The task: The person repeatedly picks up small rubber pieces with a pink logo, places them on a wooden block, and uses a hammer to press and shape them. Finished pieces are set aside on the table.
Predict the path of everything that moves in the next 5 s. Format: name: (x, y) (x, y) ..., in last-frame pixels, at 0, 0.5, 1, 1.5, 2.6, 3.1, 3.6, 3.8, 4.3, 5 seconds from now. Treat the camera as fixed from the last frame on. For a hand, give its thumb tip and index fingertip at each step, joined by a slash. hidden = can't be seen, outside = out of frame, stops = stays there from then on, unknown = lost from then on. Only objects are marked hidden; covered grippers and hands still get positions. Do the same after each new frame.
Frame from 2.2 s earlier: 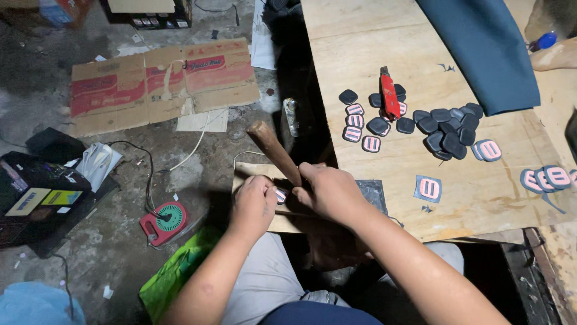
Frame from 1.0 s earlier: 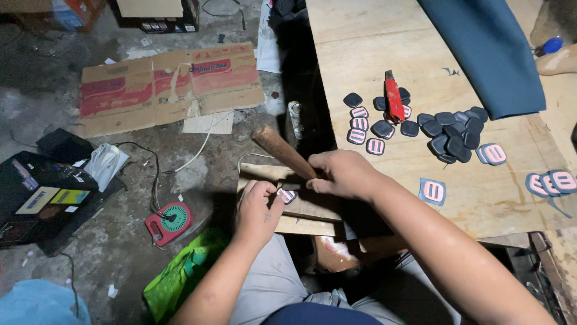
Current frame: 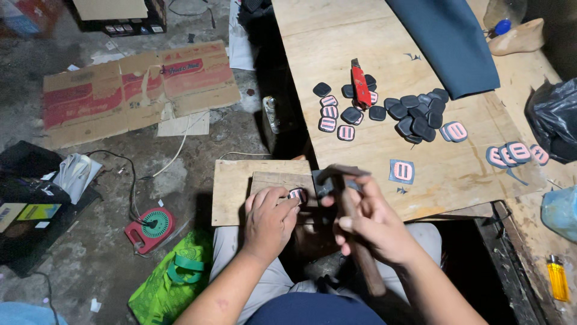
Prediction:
hammer with wooden handle: (353, 226) (337, 218) (326, 213) (329, 219) (344, 223) (343, 226) (363, 201) (365, 198) (365, 194) (370, 202)
black rubber piece with pink logo: (297, 196) (297, 195) (297, 196) (293, 202) (295, 195) (297, 195) (290, 188) (291, 185) (292, 187) (401, 132)
left hand: (296, 211)/(297, 201) (294, 211)/(294, 203) (288, 213)/(291, 205) (301, 209)/(291, 192) (296, 206)/(294, 199) (301, 213)/(297, 198) (285, 189)/(283, 177) (286, 184)/(284, 175) (286, 187)/(286, 178) (295, 191)/(291, 175)
right hand: (341, 220)/(340, 181) (326, 215)/(323, 192) (310, 210)/(308, 190) (317, 216)/(316, 197) (327, 217)/(325, 196) (329, 226)/(324, 218) (353, 203)/(362, 176) (355, 197)/(364, 174) (356, 195)/(366, 172) (407, 132)/(406, 128)

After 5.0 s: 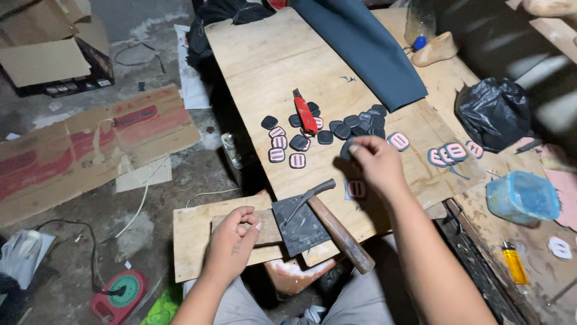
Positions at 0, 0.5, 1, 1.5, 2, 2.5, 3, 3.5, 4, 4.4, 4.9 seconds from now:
hammer with wooden handle: (332, 222) (332, 222) (332, 222) (332, 222) (336, 221) (326, 192) (209, 178) (212, 185) (223, 186) (218, 186) (211, 189)
gray-edged rubber piece with pink logo: (398, 141) (402, 144) (385, 169) (349, 191) (226, 226) (223, 229) stops
gray-edged rubber piece with pink logo: (392, 146) (394, 147) (377, 174) stops
left hand: (258, 228)/(252, 212) (255, 228)/(251, 213) (255, 226)/(251, 212) (275, 231)/(272, 216) (223, 227)/(221, 220) (221, 226)/(220, 219) (218, 224)/(216, 220) (217, 226)/(217, 223) (217, 226)/(216, 223) (217, 225)/(217, 221) (217, 228)/(217, 226)
right hand: (354, 149)/(353, 145) (392, 151)/(412, 142) (384, 172)/(393, 176) (355, 200)/(358, 198) (351, 260)/(354, 223) (309, 196)/(308, 185) (225, 208)/(227, 183) (231, 217)/(238, 200) (233, 221)/(240, 202) (232, 219)/(236, 199) (230, 220)/(234, 201)

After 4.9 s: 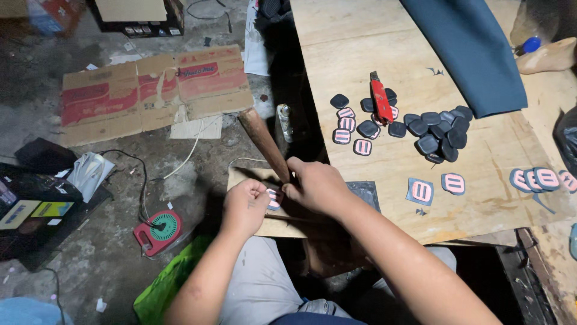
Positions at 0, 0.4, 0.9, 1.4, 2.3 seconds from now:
hammer with wooden handle: (273, 155) (272, 157) (276, 161) (284, 165) (279, 168)

